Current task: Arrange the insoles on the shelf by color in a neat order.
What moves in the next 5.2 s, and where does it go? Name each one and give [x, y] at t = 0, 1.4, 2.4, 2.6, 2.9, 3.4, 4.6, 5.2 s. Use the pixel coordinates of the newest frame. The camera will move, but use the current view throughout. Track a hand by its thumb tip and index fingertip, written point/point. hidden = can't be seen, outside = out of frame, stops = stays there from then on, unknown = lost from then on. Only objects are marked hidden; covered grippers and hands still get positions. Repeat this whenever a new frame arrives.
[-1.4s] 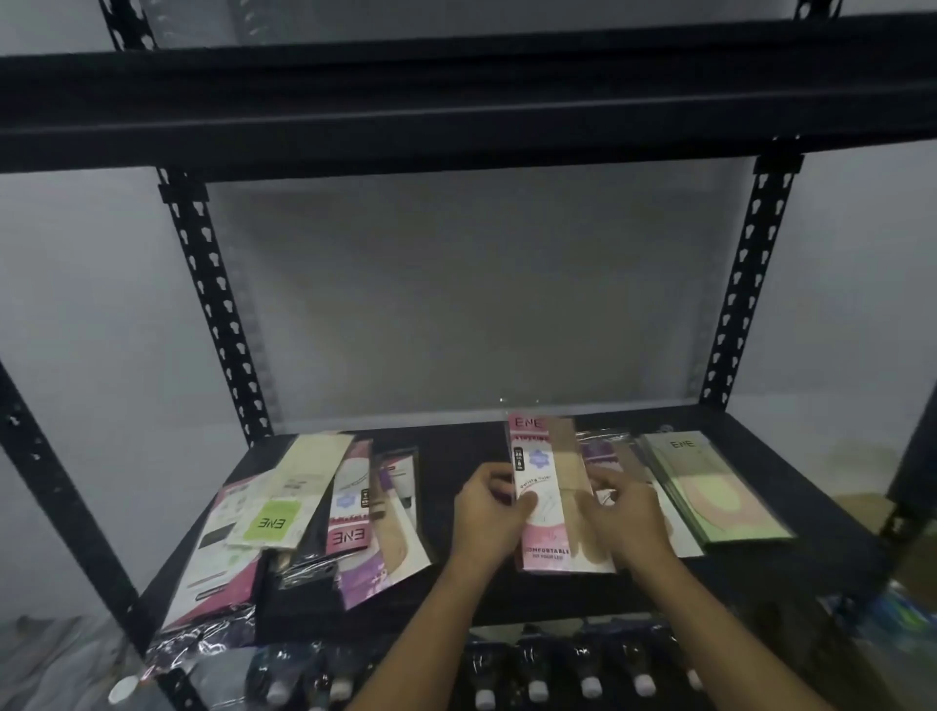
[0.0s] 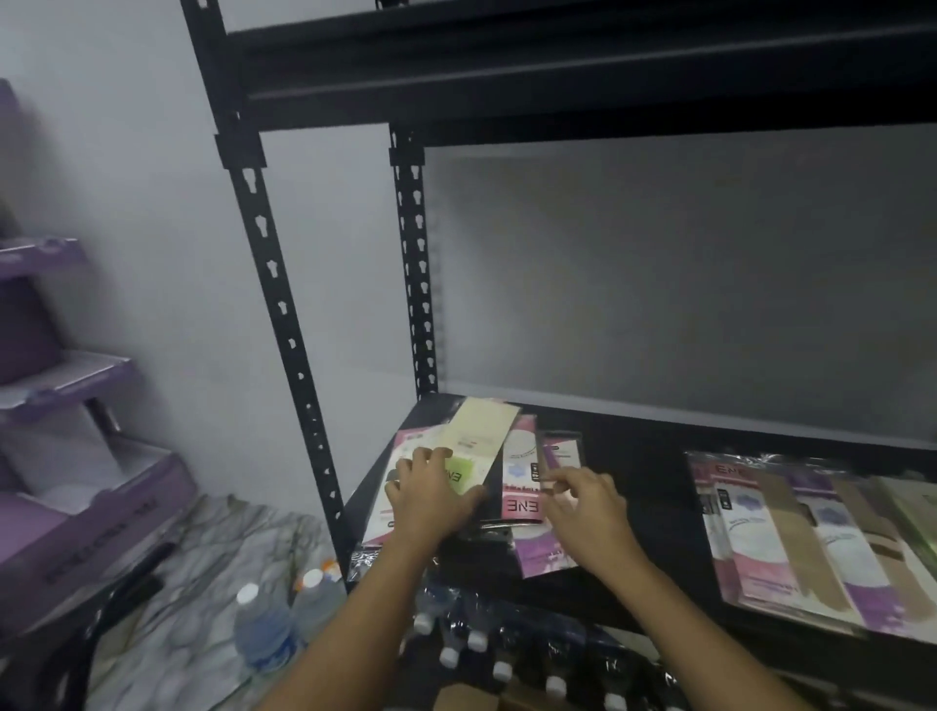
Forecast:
pale green insole pack: [468, 447] [607, 426] outside outside outside outside hidden outside
pink-label black insole pack: [511, 469] [511, 469] [511, 469] [511, 469] [511, 469] [511, 469] [509, 468] [550, 432]
left hand: [482, 482]/[446, 449] [561, 453]/[533, 408] [927, 537]/[892, 504] outside outside outside [487, 498]/[479, 486] [505, 462]/[501, 427]
right hand: [541, 491]/[543, 472] [638, 439]/[639, 430] outside outside outside outside [519, 494]/[528, 496] [585, 447]/[590, 428]

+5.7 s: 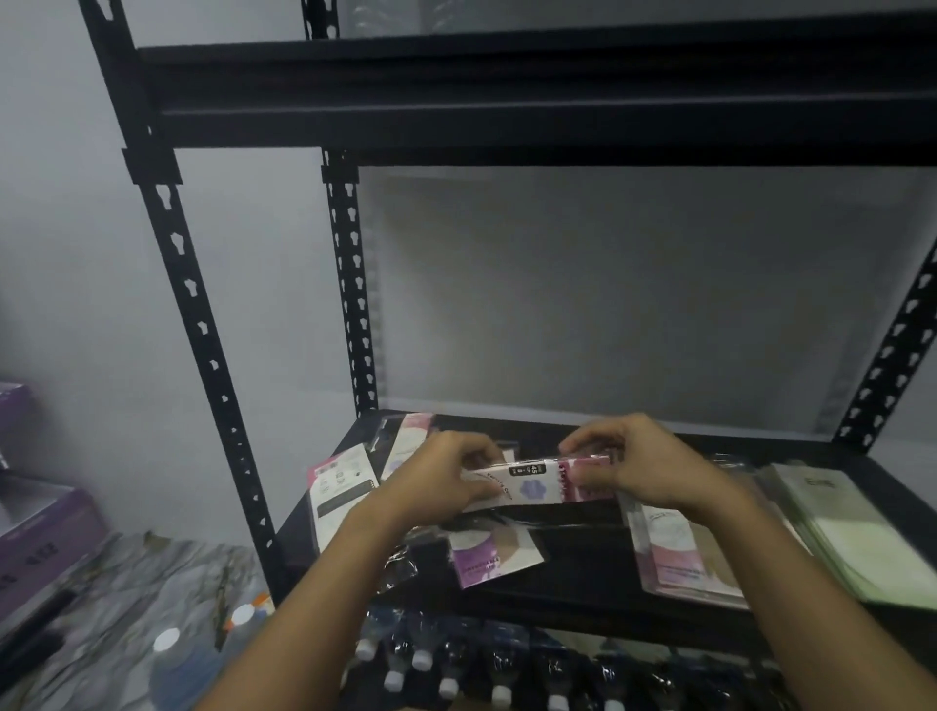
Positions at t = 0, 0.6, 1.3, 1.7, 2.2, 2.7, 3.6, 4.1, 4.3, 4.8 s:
pink-label black insole pack: [534, 488] [549, 464] [599, 506] [602, 503] [561, 513] [561, 513] [561, 513] [561, 513] [561, 513] hidden
pink-label black insole pack: [343, 495] [343, 495] [343, 495] [343, 495] [343, 495] [353, 502] [436, 464] [466, 513] [478, 494] [572, 494]
left hand: [500, 486]/[502, 470] [522, 473]/[508, 462] [560, 510]/[552, 498] [559, 501]/[556, 497] [399, 497]/[386, 480] [361, 538]/[322, 521] [387, 453]/[419, 477] [426, 488]/[431, 477] [436, 486]/[434, 467] [538, 509]/[527, 476]
right hand: [568, 475]/[558, 449] [564, 487]/[568, 472] [602, 514]/[613, 522] [603, 505]/[608, 508] [483, 500]/[487, 494] [381, 526]/[396, 530] [511, 475]/[508, 469] [545, 476]/[553, 446] [527, 517]/[520, 503] [603, 514]/[609, 504]

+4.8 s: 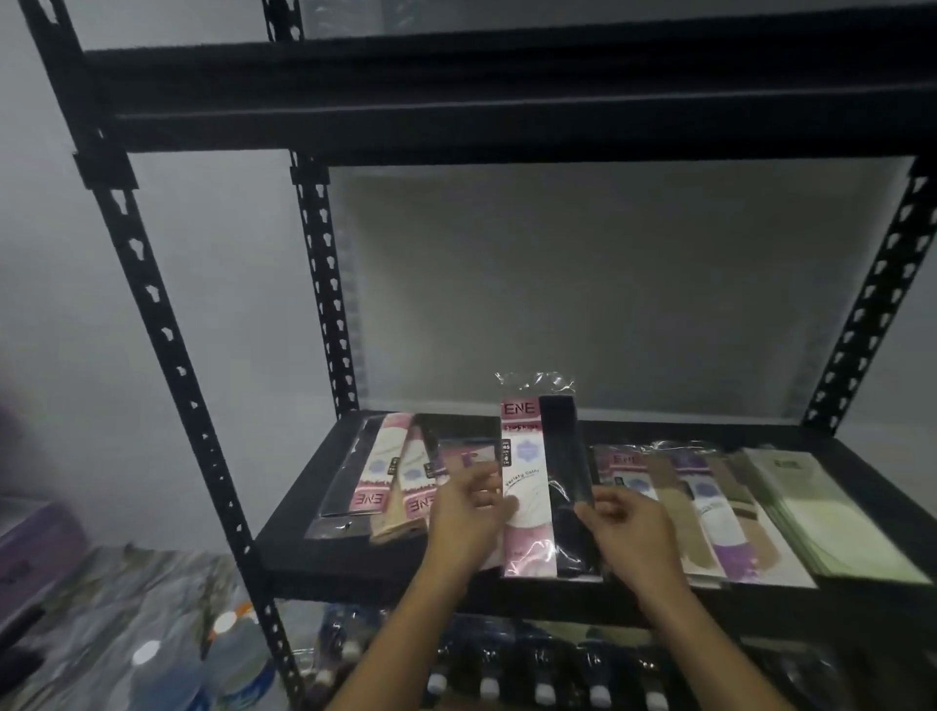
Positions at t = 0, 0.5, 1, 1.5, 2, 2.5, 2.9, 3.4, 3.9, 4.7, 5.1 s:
pink-label black insole pack: [543, 485] [567, 500] [565, 502] [545, 515] [545, 515] [545, 515] [545, 515] [545, 515] [545, 515] hidden hidden
pink-label black insole pack: [369, 463] [369, 463] [369, 463] [364, 461] [361, 452] [428, 415] [437, 475] [452, 456] [460, 451] [574, 486] [579, 492]
left hand: [514, 502]/[502, 470] [537, 504]/[540, 495] [519, 490]/[514, 472] [347, 486]/[327, 477] [367, 485]/[334, 478] [387, 439]/[373, 413] [459, 425]/[484, 374] [432, 433]/[432, 418] [453, 452]/[445, 444] [541, 493]/[531, 469] [545, 498]/[534, 479]
right hand: [577, 504]/[582, 493] [592, 507]/[605, 518] [584, 487]/[591, 495] [409, 473]/[414, 474] [378, 480]/[398, 469] [474, 479]/[486, 449] [505, 485]/[504, 461] [545, 471]/[571, 416] [495, 469]/[511, 443] [583, 482]/[597, 481] [582, 494]/[598, 495]

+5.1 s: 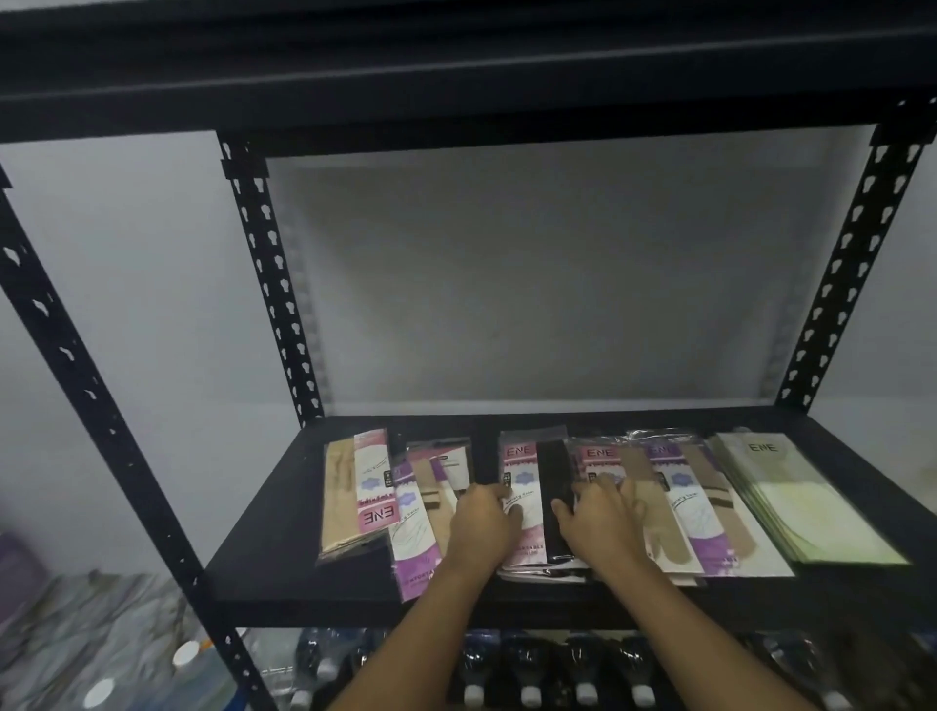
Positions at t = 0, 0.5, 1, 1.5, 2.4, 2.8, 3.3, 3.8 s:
pink-label light beige insole pack: [359, 491] [359, 491] [354, 475] [341, 498] [410, 500] [426, 495] [487, 450] [527, 473]
left hand: [517, 500]/[506, 479] [515, 493]/[504, 470] [381, 497]/[327, 485] [366, 522]/[318, 516] [373, 498]/[395, 459] [390, 473]/[408, 409] [458, 495]/[432, 447] [503, 514]/[479, 470]
right hand: [555, 493]/[571, 492] [557, 488]/[577, 492] [529, 459]/[536, 460] [464, 469]/[466, 473] [432, 490]/[433, 453] [471, 486]/[469, 486] [524, 457]/[520, 455] [563, 492]/[567, 467]

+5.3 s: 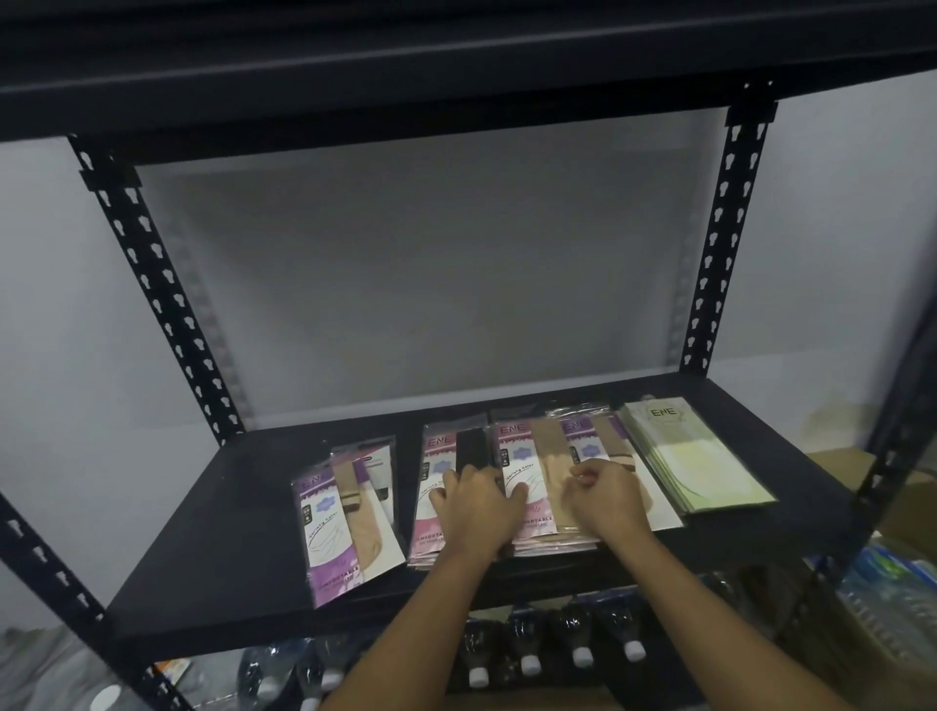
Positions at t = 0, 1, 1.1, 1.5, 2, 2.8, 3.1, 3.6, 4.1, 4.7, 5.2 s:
purple-label beige insole pack: [347, 528] [340, 524] [339, 526] [340, 517] [364, 464] [486, 420] [579, 438] [612, 450] [606, 465] stops
pink-label black insole pack: [375, 476] [375, 476] [375, 476] [375, 476] [375, 476] [375, 476] [375, 476] [375, 476] [375, 476] [375, 476] [351, 502]
left hand: [524, 479]/[501, 474] [329, 539]/[296, 524] [332, 541]/[299, 524] [332, 538]/[306, 512] [347, 497]/[316, 457] [470, 451]/[438, 406] [562, 460]/[530, 418] [611, 451]/[591, 454] [611, 469]/[578, 461] [474, 457]/[450, 441] [350, 527]/[309, 522]
right hand: [569, 482]/[573, 472] [363, 518]/[383, 503] [359, 522]/[383, 513] [363, 520]/[383, 504] [389, 485]/[396, 461] [516, 449]/[537, 413] [607, 453]/[629, 419] [648, 452]/[657, 439] [649, 468]/[646, 466] [505, 470]/[509, 457] [365, 525]/[384, 524]

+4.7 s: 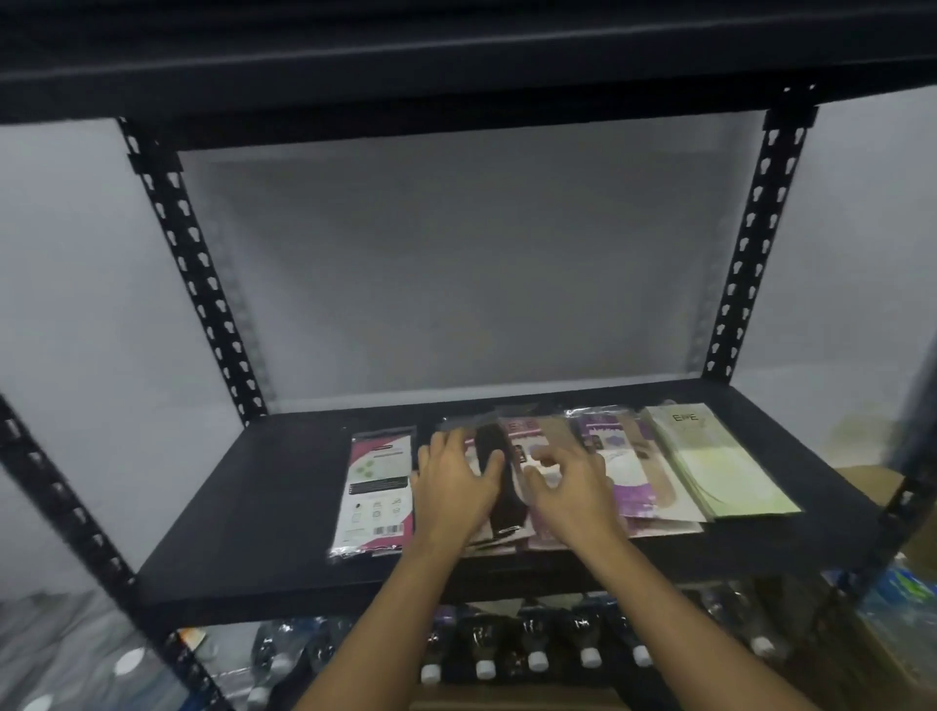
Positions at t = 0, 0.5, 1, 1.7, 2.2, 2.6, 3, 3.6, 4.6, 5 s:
pink-label black insole pack: [376, 491] [372, 487] [357, 490] [358, 460] [360, 477] [419, 451] [472, 474] [474, 480] [471, 475] [471, 473]
left hand: [498, 448]/[474, 432] [372, 511]/[333, 503] [353, 509]/[343, 481] [304, 499]/[286, 469] [333, 502]/[325, 476] [389, 467]/[384, 445] [454, 473]/[445, 465] [441, 485]/[433, 476] [463, 497]/[457, 477] [464, 502]/[452, 476]
right hand: [528, 464]/[532, 451] [387, 510]/[405, 510] [379, 502]/[395, 502] [391, 432]/[393, 422] [407, 463]/[415, 436] [450, 451]/[465, 413] [491, 468]/[499, 477] [491, 476]/[509, 456] [479, 495]/[497, 469] [482, 490]/[501, 471]

